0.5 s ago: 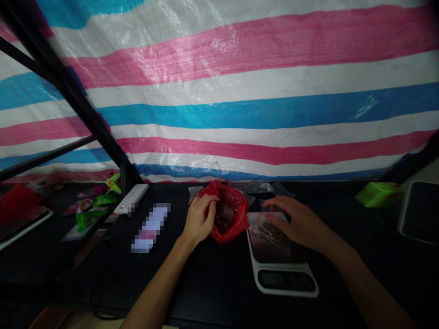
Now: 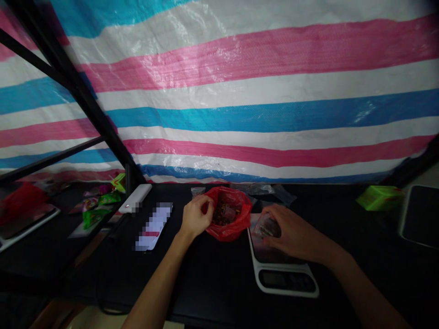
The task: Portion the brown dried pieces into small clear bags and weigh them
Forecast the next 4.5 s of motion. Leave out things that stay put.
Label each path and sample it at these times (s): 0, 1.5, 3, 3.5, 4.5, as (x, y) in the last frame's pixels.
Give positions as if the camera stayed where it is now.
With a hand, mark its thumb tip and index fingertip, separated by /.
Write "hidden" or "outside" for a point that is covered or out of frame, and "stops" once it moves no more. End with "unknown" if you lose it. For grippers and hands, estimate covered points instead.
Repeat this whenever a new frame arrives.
small clear zip bag of brown pieces: (265, 228) (227, 210) (270, 230) (270, 227) (204, 201)
red plastic bag of brown dried pieces: (227, 215) (216, 221) (218, 227) stops
left hand: (211, 203)/(214, 206) (200, 208)/(207, 200) (195, 198)/(203, 195) (193, 196)/(202, 195) (210, 206)/(213, 198)
right hand: (266, 240)/(263, 221) (228, 215)/(216, 195) (271, 216)/(264, 211) (267, 236)/(259, 212) (226, 218)/(219, 209)

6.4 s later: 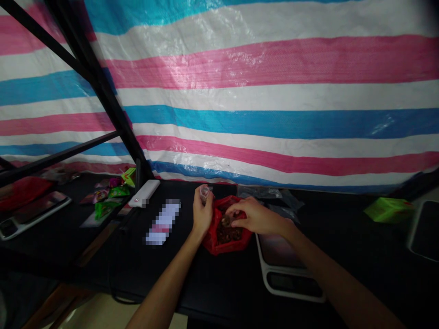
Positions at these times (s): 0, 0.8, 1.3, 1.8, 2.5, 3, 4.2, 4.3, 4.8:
small clear zip bag of brown pieces: (204, 195) (222, 206) (223, 207) (283, 230) (278, 242) (278, 242) (221, 209) stops
small clear plastic scoop cup: (228, 219) (240, 192) hidden hidden (230, 225) stops
left hand: (210, 192)/(209, 187) (230, 205)/(229, 195) (231, 214)/(227, 191) (235, 218)/(232, 191) (217, 198)/(222, 190) (215, 197)/(222, 193) (225, 213)/(226, 205) (223, 213)/(224, 208) (217, 215)/(225, 209)
right hand: (231, 224)/(227, 219) (240, 198)/(235, 190) (229, 213)/(226, 212) (270, 212)/(273, 213) (277, 204)/(274, 210) (273, 212)/(269, 215) (266, 205)/(262, 196) (267, 204)/(263, 196) (269, 203)/(264, 200)

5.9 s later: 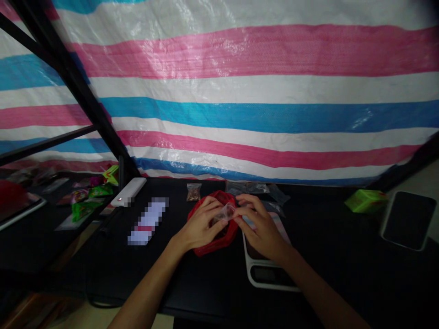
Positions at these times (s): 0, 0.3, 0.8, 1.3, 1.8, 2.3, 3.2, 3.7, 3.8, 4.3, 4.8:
small clear zip bag of brown pieces: (224, 215) (263, 222) (265, 230) (265, 230) (266, 230) (245, 212) (209, 202) (206, 204) (207, 206) stops
left hand: (229, 222)/(233, 218) (220, 213)/(227, 204) (208, 201)/(217, 197) (203, 199)/(213, 198) (201, 198)/(212, 200) (218, 214)/(222, 204) (210, 208)/(211, 199) (203, 208)/(208, 207) (203, 209)/(209, 208) stops
right hand: (238, 218)/(232, 217) (262, 203)/(262, 208) (271, 199)/(259, 200) (273, 211)/(258, 208) (260, 212)/(256, 213) (263, 216)/(262, 217) (248, 209)/(248, 194) (251, 206)/(249, 193) (251, 206)/(248, 194) (251, 207)/(246, 197) (251, 207)/(244, 199)

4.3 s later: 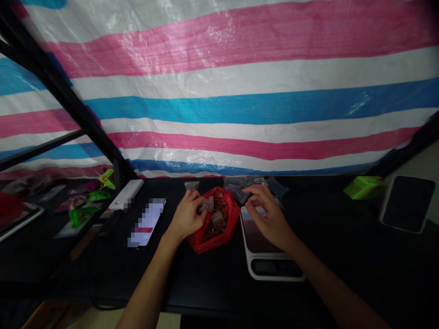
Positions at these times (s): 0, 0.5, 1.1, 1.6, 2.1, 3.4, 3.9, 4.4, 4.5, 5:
small clear zip bag of brown pieces: (206, 205) (206, 206) (206, 208) (206, 202) (229, 224) (263, 229) (264, 226) (251, 212) (246, 208) (243, 208)
left hand: (205, 209)/(208, 208) (205, 208)/(209, 208) (206, 210)/(210, 207) (211, 205)/(214, 202) (231, 240)/(233, 217) (202, 202)/(214, 201) (203, 200)/(216, 204) (250, 211)/(251, 196) (246, 208)/(243, 194) (240, 198)/(237, 196)
right hand: (249, 203)/(242, 194) (249, 204)/(241, 196) (248, 205)/(240, 197) (247, 207)/(237, 200) (243, 220)/(241, 220) (258, 203)/(255, 203) (258, 206)/(260, 211) (255, 203)/(253, 194) (252, 203)/(251, 193) (252, 200)/(252, 187)

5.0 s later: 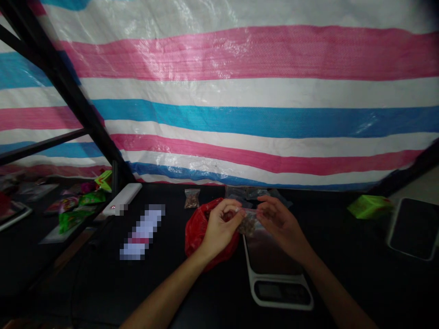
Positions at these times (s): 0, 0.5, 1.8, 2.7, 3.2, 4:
small clear zip bag of brown pieces: (248, 222) (251, 224) (254, 224) (255, 228) (255, 227) (200, 193)
left hand: (246, 212)/(242, 208) (249, 218)/(244, 209) (248, 218)/(246, 217) (250, 221)/(250, 224) (250, 219)/(251, 223) (196, 185)/(197, 185)
right hand: (258, 214)/(258, 200) (258, 215)/(257, 202) (258, 214)/(258, 198) (254, 218)/(253, 204) (257, 219)/(259, 202) (271, 209)/(266, 211)

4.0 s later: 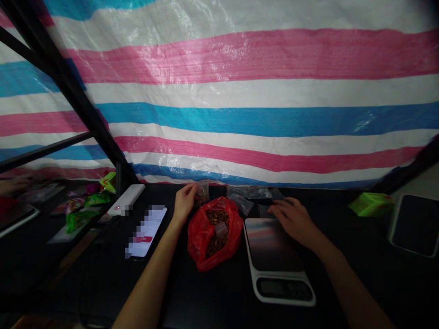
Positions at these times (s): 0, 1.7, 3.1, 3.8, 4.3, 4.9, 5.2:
small clear plastic scoop cup: (221, 229) (221, 229) (219, 226) (221, 218) (226, 193) (222, 200) (221, 200)
second small clear zip bag: hidden (201, 195) (200, 196) (193, 190) (211, 198) (213, 203) (213, 203)
left hand: (198, 185)/(199, 185) (208, 217)/(203, 208) (208, 206)/(213, 204) (204, 193)/(201, 186) (217, 198)/(219, 189) (228, 205)/(224, 192) (228, 206)/(224, 194)
right hand: (273, 208)/(268, 210) (224, 233)/(219, 227) (222, 233)/(216, 227) (224, 223)/(216, 217) (230, 200)/(222, 188) (233, 200)/(215, 194) (229, 201)/(217, 194)

